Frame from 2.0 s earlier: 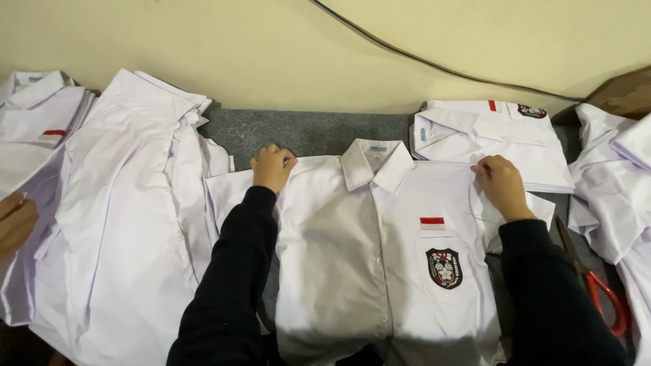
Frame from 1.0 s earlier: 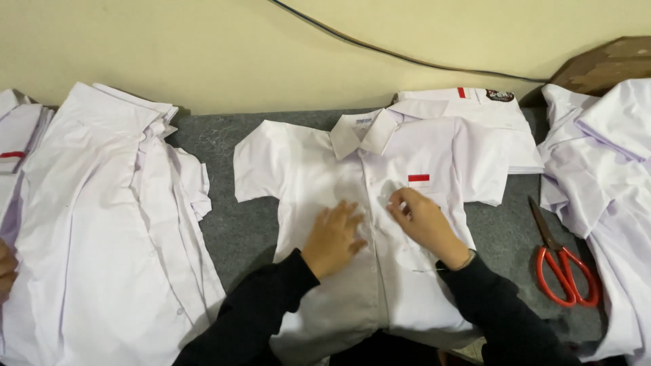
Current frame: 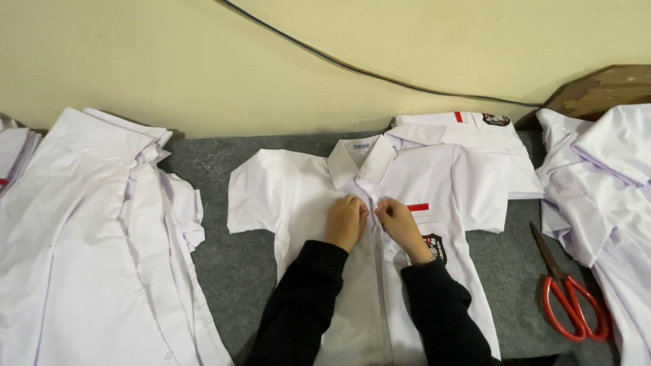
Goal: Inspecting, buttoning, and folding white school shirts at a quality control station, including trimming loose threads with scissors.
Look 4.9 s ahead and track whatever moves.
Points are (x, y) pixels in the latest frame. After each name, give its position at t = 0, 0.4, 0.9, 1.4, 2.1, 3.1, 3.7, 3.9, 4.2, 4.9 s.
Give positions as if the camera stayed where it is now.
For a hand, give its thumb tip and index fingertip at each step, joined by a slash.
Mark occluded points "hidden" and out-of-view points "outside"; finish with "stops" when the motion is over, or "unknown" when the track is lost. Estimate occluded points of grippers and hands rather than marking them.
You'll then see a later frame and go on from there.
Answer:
right hand: (378, 211)/(377, 212) (374, 207)/(376, 200) (374, 209)/(378, 199) (374, 211)/(380, 201) (375, 213)/(383, 199) (370, 214)/(377, 199) (367, 214)/(375, 201) stops

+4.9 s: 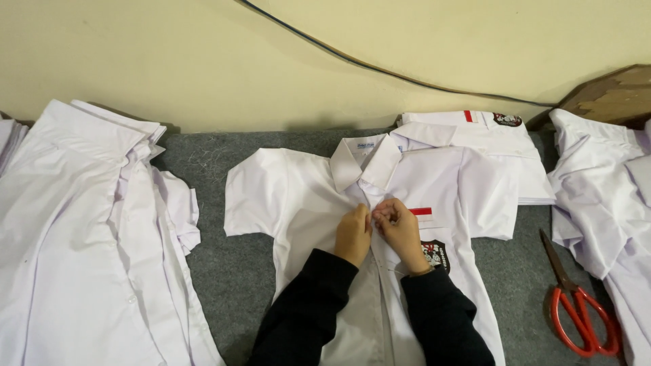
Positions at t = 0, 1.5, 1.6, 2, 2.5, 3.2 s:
left hand: (368, 223)/(366, 223) (367, 216)/(360, 211) (367, 216)/(360, 210) (366, 216)/(358, 210) (369, 216)/(361, 209) (368, 218)/(366, 210)

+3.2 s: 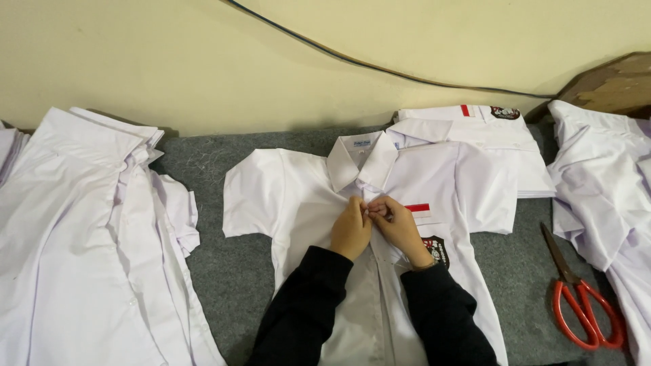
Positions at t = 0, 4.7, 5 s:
left hand: (366, 216)/(363, 208) (355, 187)/(353, 181) (355, 188)/(354, 181)

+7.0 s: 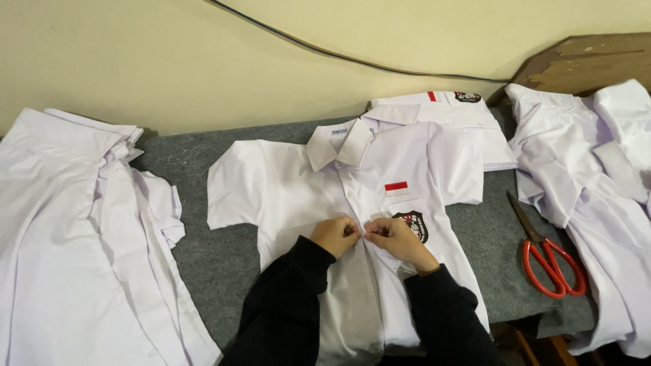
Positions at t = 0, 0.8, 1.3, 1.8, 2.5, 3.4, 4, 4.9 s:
left hand: (360, 235)/(357, 234) (361, 237)/(357, 234) (361, 238)/(357, 233) (361, 239)/(357, 232) (361, 238)/(351, 232) (360, 235)/(353, 229) (359, 230)/(354, 228) (357, 233)/(349, 221)

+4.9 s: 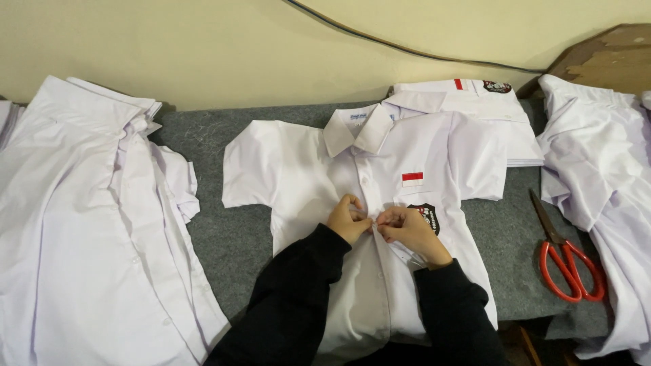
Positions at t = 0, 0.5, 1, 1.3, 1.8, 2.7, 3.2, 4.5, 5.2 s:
left hand: (372, 222)/(364, 209) (370, 224)/(360, 212) (370, 225)/(359, 213) (370, 229)/(359, 216) (370, 227)/(361, 218) (371, 218)/(363, 211) (369, 242)/(361, 230) (215, 233)/(222, 225) (257, 131)/(244, 116)
right hand: (377, 232)/(377, 224) (377, 231)/(377, 223) (376, 226)/(377, 224) (377, 225)/(377, 224) (376, 222)/(378, 226) (376, 226)/(379, 218) (373, 226)/(379, 222) (512, 229)/(524, 207) (475, 125)/(487, 121)

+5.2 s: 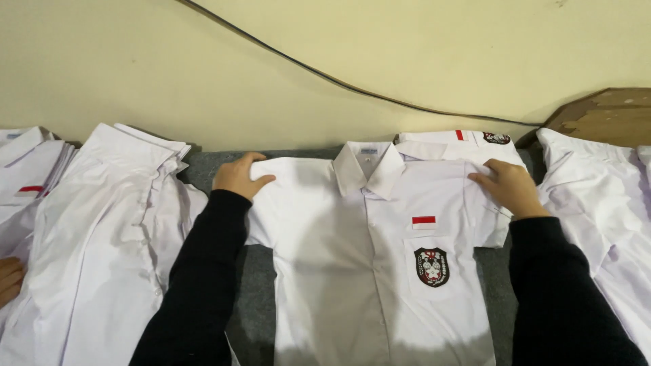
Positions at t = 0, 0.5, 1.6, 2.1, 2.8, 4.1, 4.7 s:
white short-sleeved school shirt with badge: (374, 272) (380, 230) (382, 260) stops
left hand: (273, 175)/(262, 161) (266, 134)/(258, 117) (364, 231)/(374, 212) (364, 230)/(374, 209) (377, 215)/(370, 202) (371, 220)/(367, 201) outside/(390, 329)
right hand: (472, 175)/(483, 171) (472, 129)/(491, 114) outside/(402, 363) outside outside outside outside/(410, 362)

